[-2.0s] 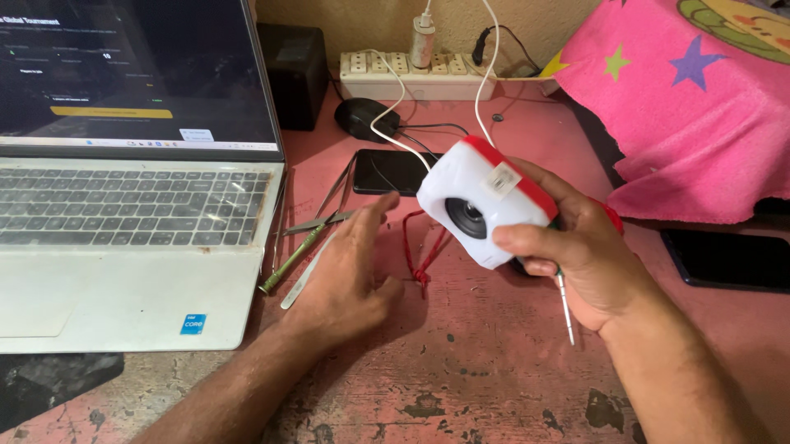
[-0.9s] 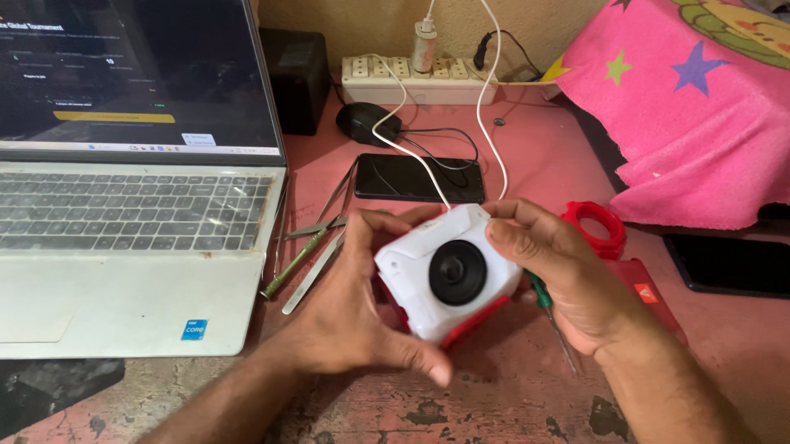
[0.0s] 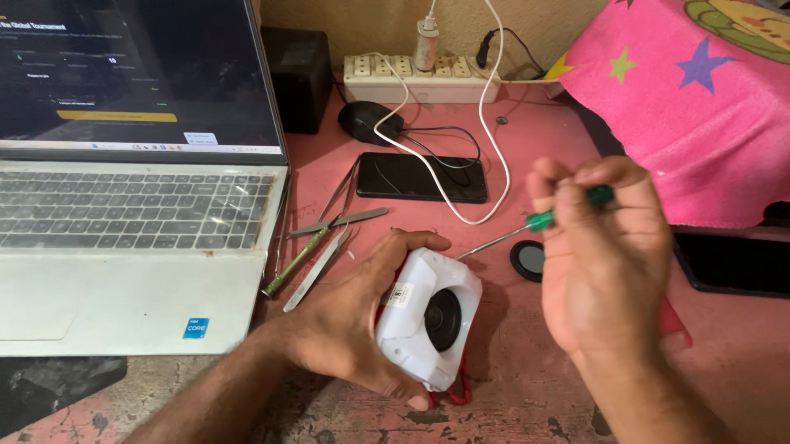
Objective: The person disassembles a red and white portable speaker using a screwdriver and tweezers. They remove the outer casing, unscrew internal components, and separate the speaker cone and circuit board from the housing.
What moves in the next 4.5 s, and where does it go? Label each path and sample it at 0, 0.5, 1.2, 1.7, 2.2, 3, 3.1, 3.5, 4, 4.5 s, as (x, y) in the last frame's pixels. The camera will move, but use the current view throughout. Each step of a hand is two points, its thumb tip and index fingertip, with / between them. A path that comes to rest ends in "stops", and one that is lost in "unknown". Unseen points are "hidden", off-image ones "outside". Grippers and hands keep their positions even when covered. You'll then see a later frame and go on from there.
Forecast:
green-handled screwdriver: (543, 221) (511, 229) (505, 243) (496, 247) (490, 242) (488, 239) (488, 239) (520, 233) (532, 246) (443, 264)
white speaker housing half with circuit board: (430, 317) (424, 297) (429, 304) (435, 309) (432, 309) (429, 312) (426, 312) (437, 296) (442, 305) (437, 320)
red speaker housing half with cord: (385, 308) (384, 297) (388, 296) (394, 305) (389, 309) (385, 311) (381, 311) (390, 299) (388, 308) (394, 323)
black speaker cone: (443, 319) (437, 294) (445, 296) (451, 302) (447, 303) (446, 307) (444, 307) (449, 294) (448, 307) (455, 322)
left hand: (421, 412)/(438, 242) (429, 381)/(431, 234) (422, 374)/(418, 239) (422, 380)/(421, 239) (422, 377)/(418, 245) (419, 374)/(418, 247) (416, 373)/(419, 246) (419, 378)/(425, 229) (427, 366)/(416, 241) (416, 381)/(431, 243)
right hand: (567, 191)/(591, 185) (491, 222)/(506, 216) (475, 246)/(493, 233) (487, 238)/(496, 230) (474, 256)/(484, 232) (472, 255)/(477, 227) (473, 256)/(482, 225) (517, 224)/(559, 183) (522, 247)/(592, 210) (441, 279)/(483, 257)

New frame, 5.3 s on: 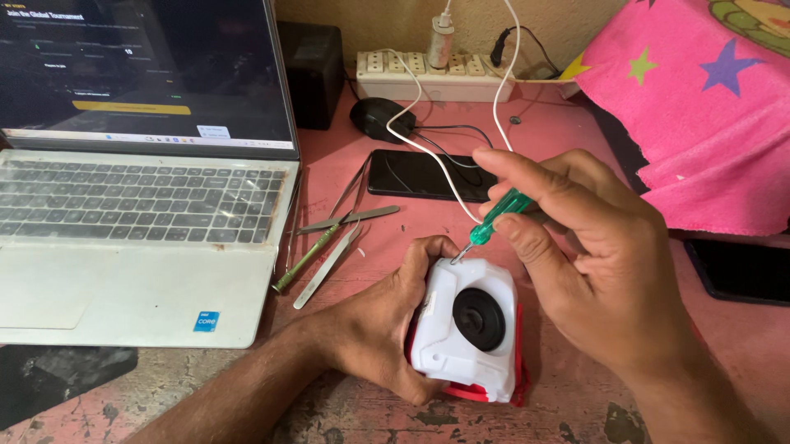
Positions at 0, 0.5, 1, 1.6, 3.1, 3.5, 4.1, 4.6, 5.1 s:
green-handled screwdriver: (489, 226) (489, 232) (489, 228) (493, 234) (486, 233) (488, 234) (488, 233) (489, 237) (485, 242)
right hand: (502, 226)/(489, 157) (498, 230)/(488, 163) (496, 237)/(479, 170) (501, 223)/(491, 176) (507, 229)/(505, 191) (498, 234)/(492, 202) (506, 238)/(494, 208) (499, 232)/(496, 187) (500, 239)/(499, 205)

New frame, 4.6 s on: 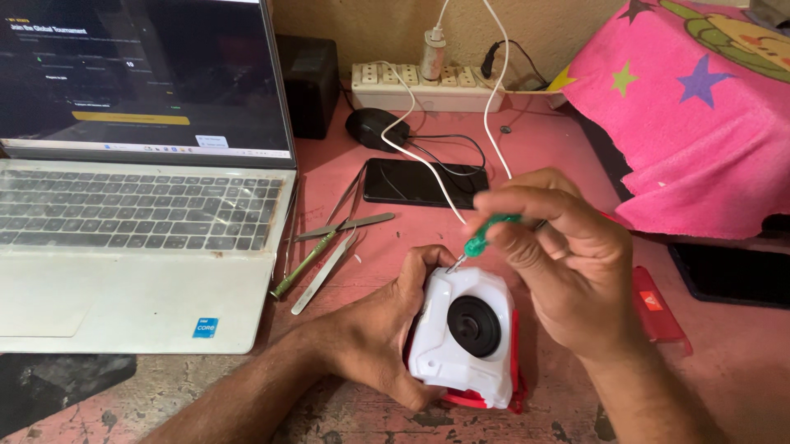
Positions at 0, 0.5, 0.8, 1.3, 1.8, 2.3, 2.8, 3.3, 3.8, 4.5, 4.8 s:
green-handled screwdriver: (479, 242) (475, 247) (475, 243) (473, 240) (475, 244) (490, 257) (545, 229) (535, 197) (521, 238) (535, 206) (543, 213)
white speaker housing half with circuit board: (463, 335) (464, 335) (463, 335) (461, 332) (461, 332) (458, 301) (452, 278) (456, 275) (291, 188) (431, 267) (442, 281)
red speaker housing half with cord: (460, 397) (461, 398) (460, 398) (458, 395) (459, 395) (461, 359) (462, 330) (466, 324) (344, 207) (437, 318) (446, 334)
black speaker cone: (474, 326) (473, 327) (473, 326) (471, 323) (472, 324) (469, 292) (459, 269) (462, 265) (452, 262) (438, 257) (449, 272)
left hand: (432, 396)/(448, 263) (434, 396)/(449, 269) (434, 395)/(448, 267) (432, 393)/(448, 262) (437, 404)/(449, 262) (449, 388)/(433, 242) (466, 370)/(424, 226) (476, 355)/(425, 223) (287, 214)/(331, 160) (441, 343)/(402, 217) (449, 360)/(420, 228)
right hand: (488, 237)/(485, 195) (489, 244)/(487, 212) (492, 239)/(485, 207) (484, 243)/(474, 203) (498, 233)/(493, 198) (515, 240)/(524, 177) (561, 195)/(554, 151) (531, 204)/(502, 189) (489, 248)/(488, 235) (511, 211)/(505, 187) (558, 201)/(582, 150)

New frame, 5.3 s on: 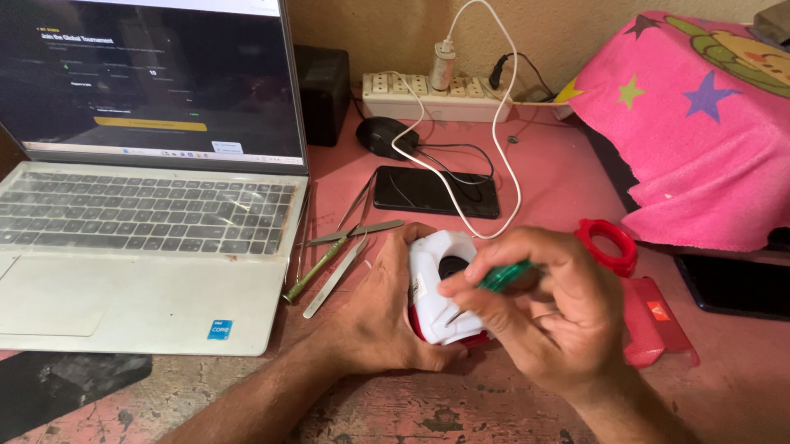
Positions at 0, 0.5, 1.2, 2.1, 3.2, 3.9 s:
green-handled screwdriver: (494, 281) (488, 296) (487, 295) (488, 303) (492, 290) (500, 295)
white speaker housing half with circuit board: (442, 286) (453, 286) (452, 286) (455, 284) stops
red speaker housing half with cord: (451, 339) (462, 338) stops
right hand: (474, 295)/(499, 243) (498, 284)/(501, 248) (512, 302)/(496, 270) (513, 300)/(500, 280) (531, 282)/(513, 253) (532, 293)/(526, 273)

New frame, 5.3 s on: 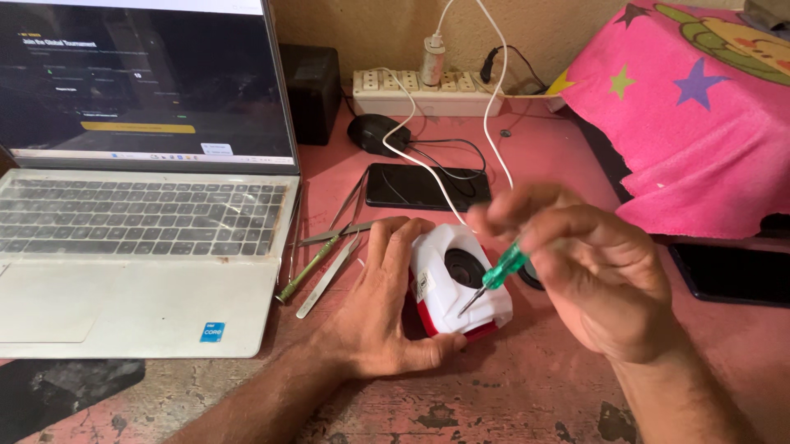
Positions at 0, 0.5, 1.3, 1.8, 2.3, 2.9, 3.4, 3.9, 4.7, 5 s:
green-handled screwdriver: (496, 275) (511, 270) (543, 272) (530, 268) (562, 218) (517, 251) (540, 236) (534, 242) (536, 241) (530, 219)
white speaker housing half with circuit board: (459, 279) (463, 280) (462, 272) (451, 265) (455, 266) (484, 286) (505, 273) (514, 287) (524, 283) (515, 276)
red speaker housing half with cord: (451, 329) (437, 320) (425, 285) (413, 276) (420, 275) (424, 287) (401, 269) (403, 273) (407, 276) (419, 277)
black speaker cone: (465, 268) (469, 270) (465, 261) hidden hidden (461, 293) (475, 311) stops
left hand: (456, 347)/(420, 219) (459, 350)/(427, 219) (449, 345)/(418, 222) (449, 334)/(405, 209) (456, 336)/(413, 213) (449, 350)/(431, 231) (433, 302)/(405, 204) (432, 286)/(424, 212) (434, 268)/(429, 220) (422, 219)/(436, 251)
right hand: (551, 272)/(534, 260) (557, 248)/(541, 210) (545, 271)/(539, 254) (525, 281)/(518, 250) (530, 250)/(529, 224) (487, 338)/(493, 246) (505, 305)/(528, 248) (508, 306)/(517, 258) (515, 289)/(513, 264) (511, 262)/(503, 245)

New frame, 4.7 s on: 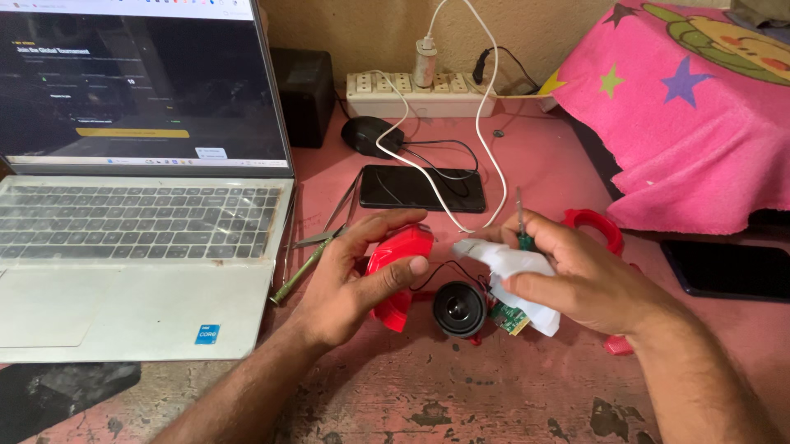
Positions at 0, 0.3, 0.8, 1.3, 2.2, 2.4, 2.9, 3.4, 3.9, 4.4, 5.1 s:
green-handled screwdriver: (525, 237) (519, 216) (518, 215) (518, 214) (545, 220) (546, 228) (467, 266) (497, 264) (467, 322) (517, 289) (536, 271)
white speaker housing half with circuit board: (512, 279) (504, 273) (503, 269) (504, 270) (507, 259) (507, 258) (468, 263) (483, 238) stops
red speaker housing half with cord: (396, 274) (409, 275) (412, 247) (406, 248) (397, 267) (394, 269) (397, 273) (399, 283) (385, 276) (381, 255) (392, 249)
black speaker cone: (459, 308) (459, 308) (459, 308) (459, 308) (459, 308) (459, 308) (459, 308) (459, 308) (459, 308) (466, 288) (488, 246)
left hand: (422, 265)/(419, 218) (410, 217)/(426, 249) (417, 170)/(434, 239) (406, 179)/(421, 236) (388, 206)/(423, 242) (384, 206)/(421, 243) (397, 211)/(426, 253) (401, 226)/(406, 260) (387, 208)/(403, 263) (362, 193)/(396, 237) (385, 208)/(368, 223)
right hand: (504, 285)/(503, 261) (500, 258)/(493, 242) (510, 225)/(489, 249) (511, 236)/(491, 234) (506, 245)/(507, 226) (513, 247)/(512, 231) (454, 272)/(450, 234) (480, 268)/(464, 243) (439, 351)/(459, 274) (470, 308)/(479, 260) (518, 217)/(483, 247)

